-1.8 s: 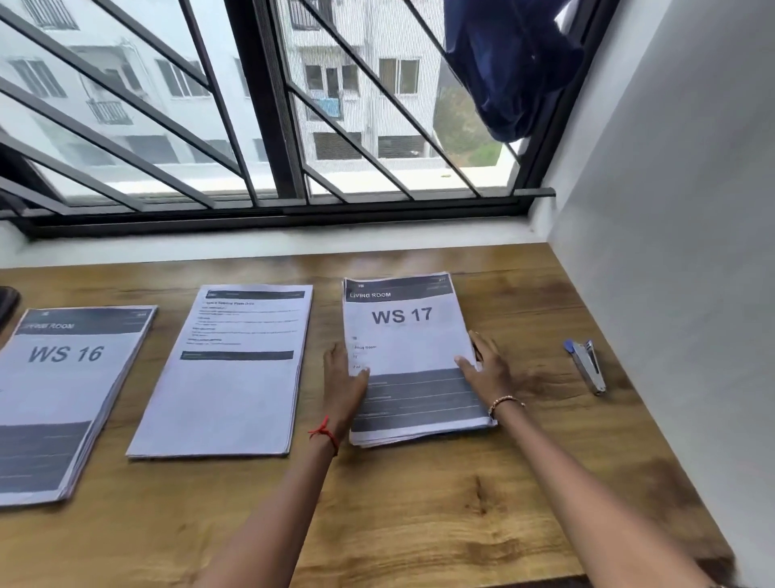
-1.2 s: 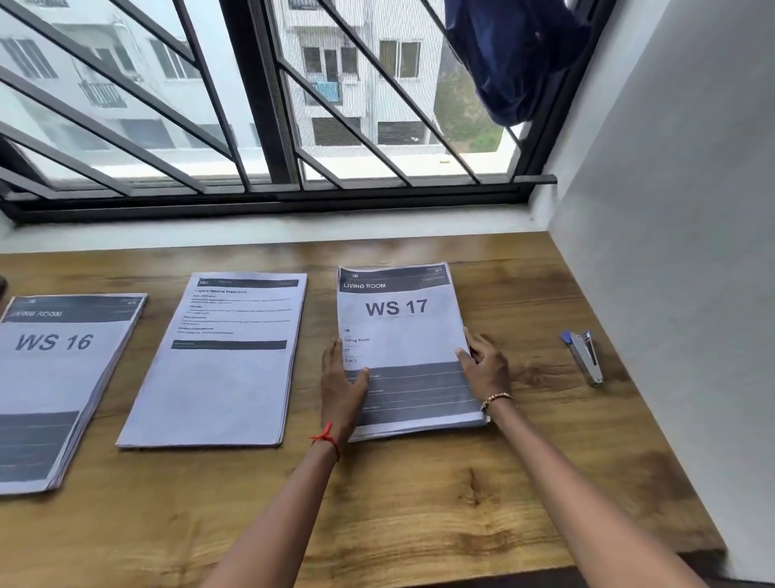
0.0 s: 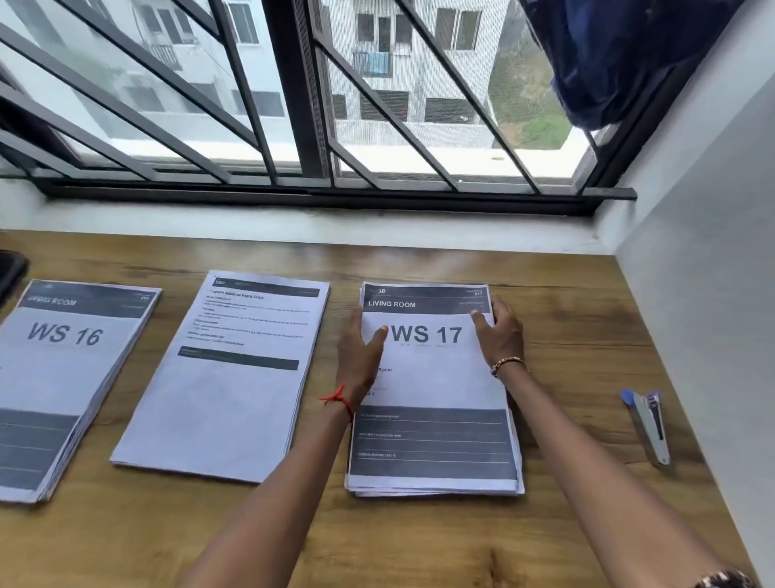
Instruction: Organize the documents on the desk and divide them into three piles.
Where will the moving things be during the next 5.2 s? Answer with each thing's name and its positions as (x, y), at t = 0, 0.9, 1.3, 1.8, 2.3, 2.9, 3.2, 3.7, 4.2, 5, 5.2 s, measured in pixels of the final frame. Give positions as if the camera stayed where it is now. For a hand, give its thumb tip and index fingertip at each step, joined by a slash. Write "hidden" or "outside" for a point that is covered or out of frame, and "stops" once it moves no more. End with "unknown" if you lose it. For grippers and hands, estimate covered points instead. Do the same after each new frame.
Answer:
left hand: (387, 327)/(365, 304) (397, 523)/(384, 401) (393, 492)/(365, 403) (393, 497)/(356, 394) (391, 470)/(362, 401) (394, 364)/(368, 319) (406, 350)/(366, 304) stops
right hand: (468, 306)/(483, 302) (370, 283)/(370, 279) (368, 289)/(370, 287) (368, 294)/(367, 280) (369, 297)/(367, 275) (368, 304)/(370, 310) (371, 302)/(368, 302) (438, 302)/(462, 276) (463, 332)/(489, 305) (477, 340)/(485, 314) (477, 340)/(486, 314)

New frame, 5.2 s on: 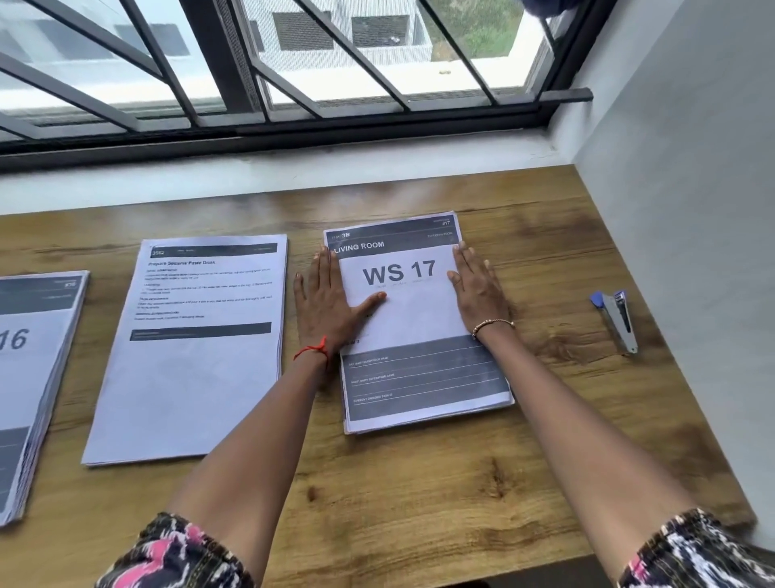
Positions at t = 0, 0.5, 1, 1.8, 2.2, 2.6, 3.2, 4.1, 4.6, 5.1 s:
left hand: (384, 292)/(329, 251) (392, 318)/(368, 276) (387, 355)/(363, 315) (370, 352)/(332, 323) (382, 363)/(333, 324) (359, 348)/(331, 319) (329, 312)/(339, 321) (349, 271)/(334, 269) (329, 258)/(330, 255) (319, 264)/(327, 265)
right hand: (453, 271)/(457, 244) (402, 302)/(400, 267) (427, 346)/(438, 299) (482, 333)/(495, 306) (473, 335)/(494, 299) (472, 302)/(489, 276) (470, 268)/(469, 286) (421, 225)/(421, 211) (332, 237)/(329, 226) (373, 220)/(372, 204)

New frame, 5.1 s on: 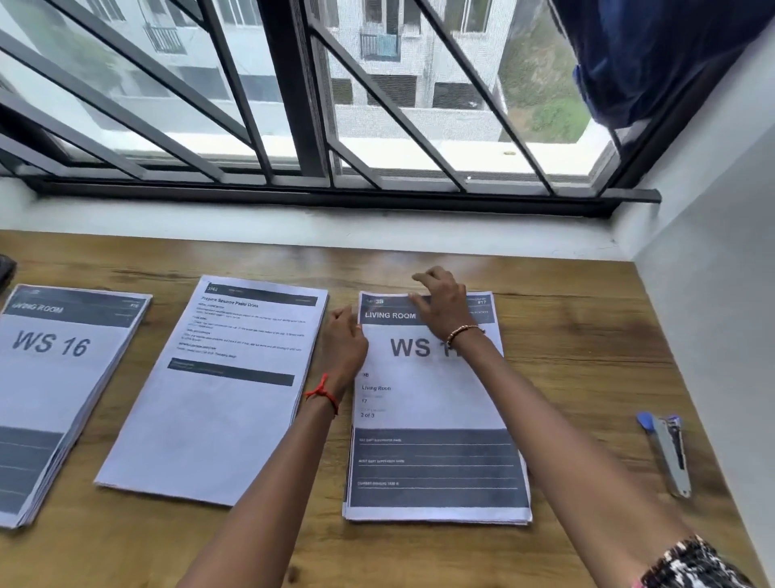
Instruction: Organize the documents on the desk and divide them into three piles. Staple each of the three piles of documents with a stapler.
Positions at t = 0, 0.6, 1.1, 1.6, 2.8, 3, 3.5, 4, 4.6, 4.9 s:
silver and blue stapler: (668, 451) (663, 439) (658, 430) (544, 300) (407, 295) (407, 294) (403, 284) (390, 279) (381, 288) (381, 288)
left hand: (351, 325)/(360, 326) (439, 367)/(439, 334) (513, 423)/(522, 390) (400, 340)/(408, 321) (369, 302)/(366, 313) (362, 300)/(368, 303) (360, 317)/(359, 289) (359, 313)/(358, 296) (361, 310)/(357, 294) (360, 303)/(361, 294)
right hand: (411, 290)/(413, 274) (654, 416)/(689, 407) (654, 442)/(658, 456) (558, 283)/(558, 293) (413, 285)/(401, 288) (414, 284)/(402, 285) (410, 276)/(406, 270) (392, 269)/(392, 264) (376, 282)/(380, 288) (378, 301)/(375, 291)

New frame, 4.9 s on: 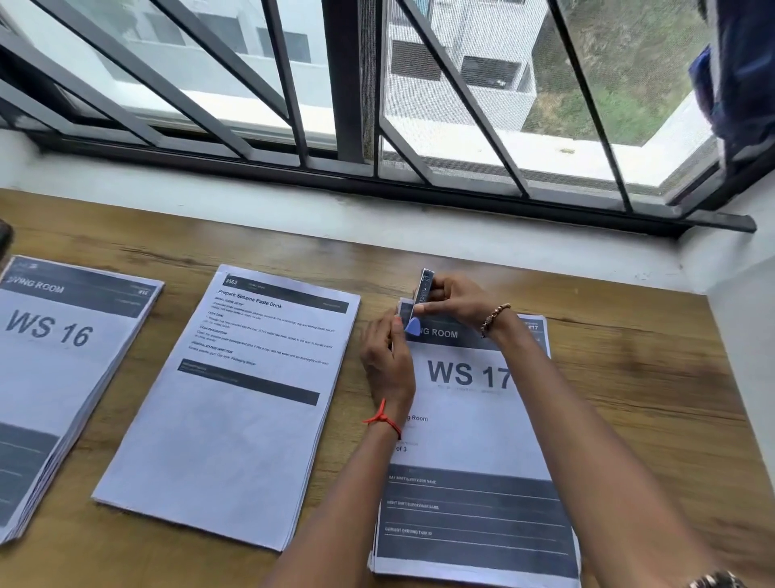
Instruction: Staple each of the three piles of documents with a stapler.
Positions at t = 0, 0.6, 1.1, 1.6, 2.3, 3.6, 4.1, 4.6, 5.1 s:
paper stack with text page on top: (241, 398) (241, 398) (241, 398) (241, 398) (241, 398) (240, 397) (250, 397) (258, 401) (252, 402)
silver and blue stapler: (420, 301) (417, 294) (416, 292) (416, 290) (443, 254) (257, 291) (265, 298) (242, 270) (244, 256)
left hand: (398, 317)/(398, 306) (418, 319)/(418, 323) (413, 323)/(410, 321) (432, 325)/(424, 319) (379, 348)/(361, 308) (196, 300)/(167, 310) (205, 287)/(216, 285) (219, 317)/(207, 277) (212, 307)/(202, 267)
right hand: (416, 314)/(413, 303) (414, 309)/(410, 292) (412, 308)/(411, 292) (409, 298)/(406, 291) (434, 251)/(436, 251) (253, 291)/(252, 284) (265, 301)/(260, 292) (237, 275)/(230, 255) (240, 258)/(238, 246)

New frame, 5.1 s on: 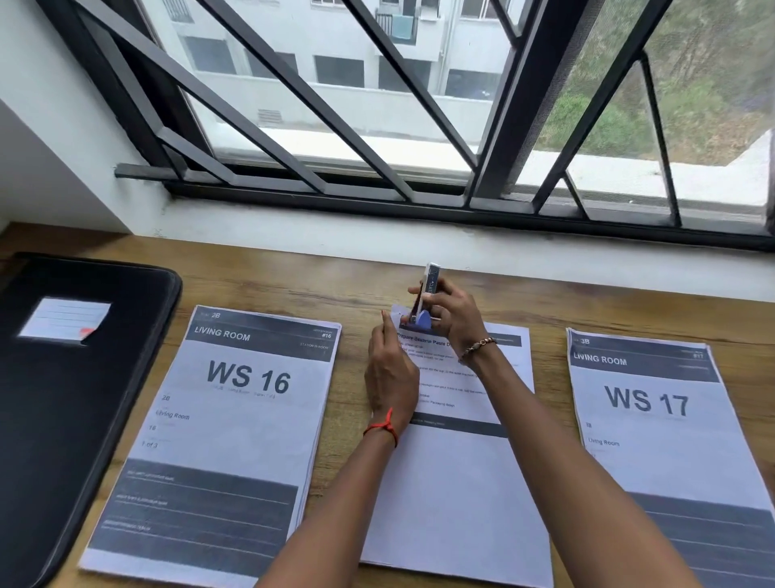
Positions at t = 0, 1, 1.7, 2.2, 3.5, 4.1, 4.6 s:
silver and blue stapler: (426, 296) (410, 311) (412, 307) (411, 303) (351, 377) (265, 352) (230, 328)
left hand: (392, 347)/(379, 308) (392, 339)/(378, 309) (416, 329)/(410, 336) (414, 328)/(408, 334) (317, 402)/(283, 365) (211, 367)/(204, 339) (193, 343)/(186, 330)
right hand: (423, 299)/(419, 287) (408, 320)/(406, 310) (408, 319)/(407, 308) (407, 315)/(404, 303) (337, 379)/(347, 371) (259, 349)/(260, 359) (223, 325)/(224, 329)

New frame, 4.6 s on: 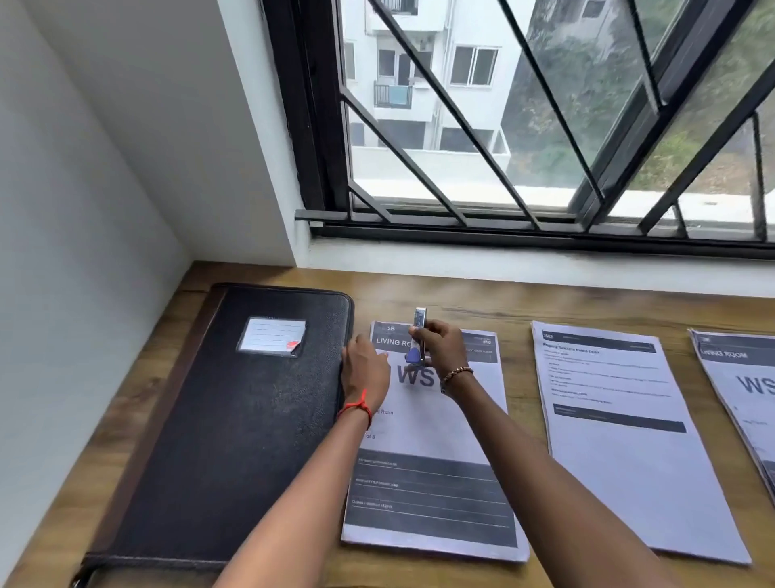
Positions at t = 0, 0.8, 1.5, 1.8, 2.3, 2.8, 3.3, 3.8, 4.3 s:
silver and blue stapler: (417, 336) (418, 344) (418, 344) (418, 342) (411, 296) (402, 306) (390, 315) stops
left hand: (381, 351)/(369, 341) (381, 350)/(367, 338) (384, 354)/(365, 314) (371, 362)/(380, 316) (375, 351)/(372, 315) (376, 351)/(371, 314) (384, 335)/(367, 314) (395, 343)/(387, 346) (400, 344)/(392, 346)
right hand: (411, 333)/(409, 337) (414, 341)/(413, 338) (417, 340)/(411, 334) (418, 340)/(411, 329) (410, 295)/(411, 285) (398, 306)/(393, 299) (385, 328)/(382, 322) stops

